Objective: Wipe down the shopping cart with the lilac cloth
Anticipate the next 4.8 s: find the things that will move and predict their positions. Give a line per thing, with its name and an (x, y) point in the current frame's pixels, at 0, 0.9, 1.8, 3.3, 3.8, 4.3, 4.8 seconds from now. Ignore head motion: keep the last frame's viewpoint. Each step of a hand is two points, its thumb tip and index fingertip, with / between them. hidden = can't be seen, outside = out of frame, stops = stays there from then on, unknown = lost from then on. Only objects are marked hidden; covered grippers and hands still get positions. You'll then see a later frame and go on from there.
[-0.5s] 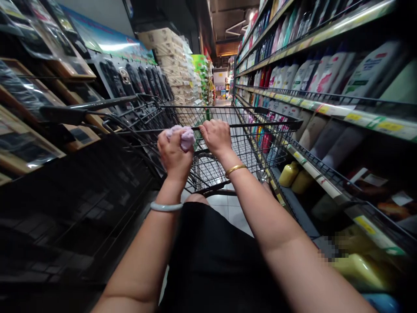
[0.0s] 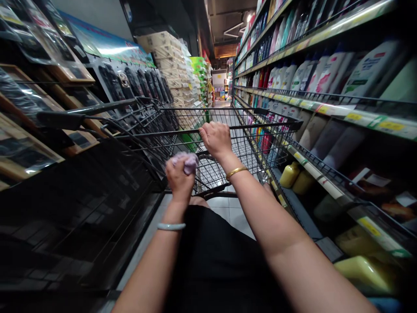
lilac cloth: (186, 162) (184, 166) (213, 167) (180, 154) (151, 145) (158, 153) (161, 143)
black wire shopping cart: (205, 146) (203, 147) (204, 146) (204, 142) (198, 144) (192, 144) (193, 138)
left hand: (191, 169)/(188, 159) (189, 174)/(188, 166) (215, 175)/(217, 169) (184, 165)/(186, 158) (159, 155)/(157, 146) (167, 163)/(165, 154) (168, 154)/(166, 145)
right hand: (198, 128)/(203, 133) (198, 129)/(203, 133) (199, 128)/(203, 133) (198, 129)/(203, 133) (190, 126)/(198, 132) (149, 134)/(160, 136) (163, 127)/(171, 131)

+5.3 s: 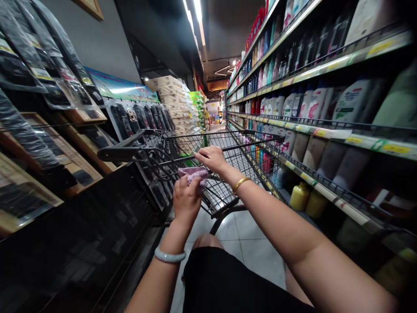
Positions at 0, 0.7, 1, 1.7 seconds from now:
lilac cloth: (194, 175) (189, 161) (189, 175) (182, 166)
left hand: (196, 187)/(199, 177) (153, 158)/(153, 149) (132, 144)/(125, 152) (134, 143)/(130, 149)
right hand: (193, 154)/(198, 159) (180, 167)/(181, 153) (183, 181)/(179, 175) (185, 171)/(177, 162)

